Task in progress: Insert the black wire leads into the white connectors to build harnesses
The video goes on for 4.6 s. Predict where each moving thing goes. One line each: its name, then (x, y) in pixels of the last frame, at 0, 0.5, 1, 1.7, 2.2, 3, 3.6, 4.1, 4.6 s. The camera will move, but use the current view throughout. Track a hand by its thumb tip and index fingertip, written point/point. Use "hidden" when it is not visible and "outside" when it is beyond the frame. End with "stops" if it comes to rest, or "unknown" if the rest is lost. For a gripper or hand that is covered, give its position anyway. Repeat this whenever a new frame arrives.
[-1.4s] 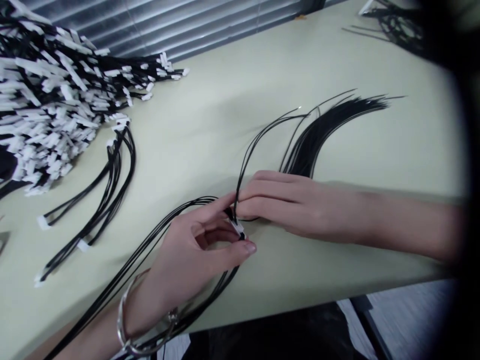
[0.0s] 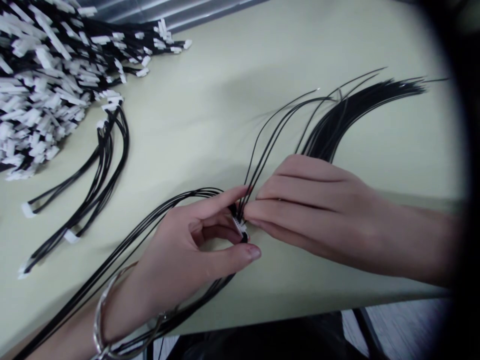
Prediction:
black wire harness with white connector: (240, 226) (240, 226) (239, 226) (235, 220) (232, 217) (238, 227) (240, 227) (232, 217) (233, 220)
single black wire lead: (303, 135) (303, 136) (303, 136) (291, 161) (281, 153) (285, 151) (288, 143) (278, 143) (278, 145)
single black wire lead: hidden hidden hidden (302, 164) (299, 147) (298, 145) (300, 144) (287, 137) (287, 139)
left hand: (256, 250)/(250, 187) (256, 249)/(249, 189) (256, 248)/(250, 189) (250, 238)/(238, 180) (249, 231)/(231, 177) (255, 249)/(247, 188) (257, 252)/(252, 191) (245, 228)/(229, 177) (249, 236)/(234, 181)
right hand: (265, 220)/(252, 218) (276, 216)/(261, 223) (264, 225)/(253, 221) (285, 252)/(257, 245) (269, 212)/(256, 210) (281, 214)/(262, 224) (264, 223)/(255, 232) unknown

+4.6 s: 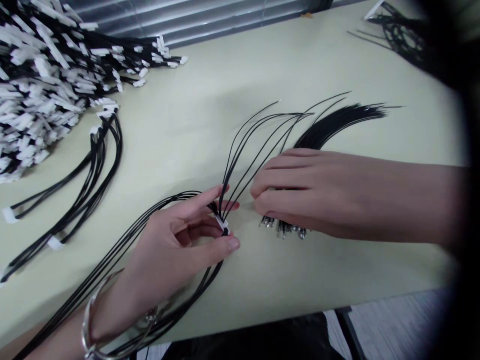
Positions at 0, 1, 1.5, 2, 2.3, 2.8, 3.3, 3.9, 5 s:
black wire harness with white connector: (222, 224) (230, 232) (226, 223) (224, 223) (224, 224) (226, 228) stops
single black wire lead: (284, 145) (275, 157) (280, 152) (266, 159) (267, 159) hidden hidden hidden hidden
single black wire lead: hidden hidden hidden hidden hidden (281, 153) (283, 158) (339, 164) (328, 161)
left hand: (236, 239)/(224, 188) (246, 253)/(239, 195) (241, 243)/(233, 188) (238, 236)/(225, 186) (239, 238)/(227, 187) (240, 245)/(229, 189) (243, 248)/(233, 188) (242, 252)/(234, 190) (242, 251)/(241, 195)
right hand: (279, 208)/(266, 220) (261, 226)/(241, 229) (261, 227)/(237, 231) (288, 207)/(284, 222) (282, 206)/(264, 216) (256, 219)/(254, 226) (263, 218)/(248, 227) (265, 222)/(252, 230) (254, 251)/(241, 236)

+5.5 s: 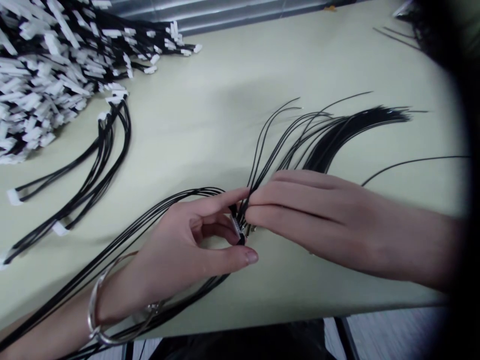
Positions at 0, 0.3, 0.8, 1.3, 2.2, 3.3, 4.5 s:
black wire harness with white connector: (237, 228) (238, 229) (238, 228) (238, 229) (238, 230) (228, 215) (229, 223)
single black wire lead: (330, 160) (330, 162) (354, 167) (332, 156) (330, 158) (297, 152) (364, 166)
left hand: (254, 256)/(250, 192) (255, 254)/(253, 193) (258, 253)/(256, 193) (257, 254)/(253, 192) (258, 258)/(254, 193) (244, 233)/(237, 175) (249, 243)/(241, 181)
right hand: (281, 221)/(259, 228) (286, 248)/(265, 243) (284, 274)/(262, 250) (275, 231)/(260, 235) (268, 244)/(249, 234) (266, 232)/(253, 232) (267, 210)/(255, 221)

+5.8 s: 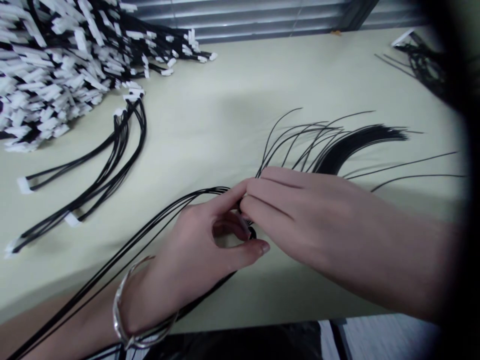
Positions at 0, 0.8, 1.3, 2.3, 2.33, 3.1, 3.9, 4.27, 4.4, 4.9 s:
black wire harness with white connector: (245, 224) (245, 220) (246, 222) (246, 221) (246, 221) (246, 222) (243, 214) stops
single black wire lead: (371, 172) (385, 185) hidden hidden hidden hidden hidden hidden hidden hidden
single black wire lead: hidden hidden hidden hidden hidden hidden hidden (311, 158) (313, 157) (320, 151)
left hand: (262, 244)/(267, 197) (264, 238)/(249, 178) (264, 238)/(250, 179) (262, 239)/(257, 179) (261, 239)/(257, 178) (262, 238)/(261, 186) (262, 227)/(245, 173) (262, 227)/(245, 175) (261, 228)/(244, 175) (261, 232)/(247, 176)
right hand: (277, 212)/(259, 221) (293, 207)/(249, 210) (293, 211)/(267, 222) (265, 210)/(274, 227) (265, 210)/(274, 227) (270, 222)/(261, 230) unknown

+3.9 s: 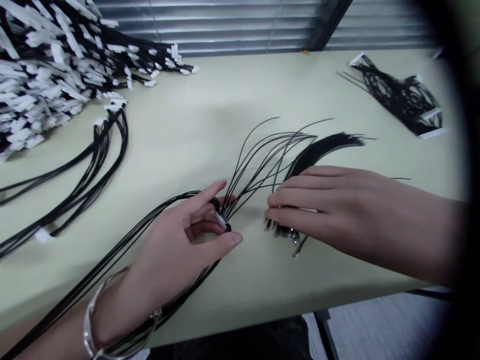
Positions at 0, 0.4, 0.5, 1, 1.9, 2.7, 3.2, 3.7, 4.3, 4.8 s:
single black wire lead: hidden (280, 165) (280, 165) (280, 160) (277, 156) (275, 164) (275, 164) (273, 163) (273, 164) (277, 162)
left hand: (238, 231)/(223, 181) (238, 231)/(223, 182) (237, 232)/(222, 182) (236, 235)/(224, 183) (237, 237)/(228, 186) (235, 236)/(229, 186) (235, 237)/(234, 193) (236, 237)/(229, 184) (234, 237)/(235, 192) (235, 234)/(233, 208)

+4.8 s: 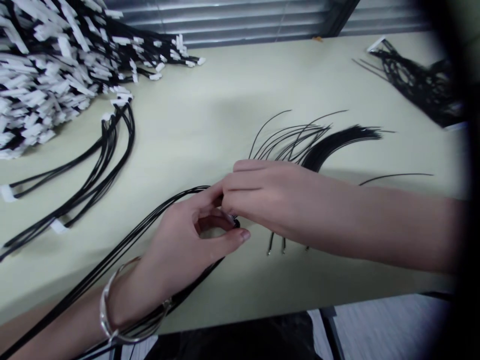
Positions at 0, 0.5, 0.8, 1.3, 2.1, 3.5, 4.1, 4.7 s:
single black wire lead: (289, 154) (276, 164) hidden hidden hidden hidden hidden hidden
single black wire lead: (271, 242) (265, 243) (262, 243) (348, 165) (350, 166) (302, 174) hidden hidden
single black wire lead: (284, 244) (284, 244) (284, 244) (284, 244) (284, 244) (274, 245) (280, 199) (271, 204)
left hand: (242, 228)/(241, 202) (244, 228)/(234, 176) (244, 229)/(235, 178) (243, 229)/(233, 177) (245, 230)/(234, 180) (243, 227)/(235, 177) (243, 233)/(239, 179) (242, 233)/(238, 182)

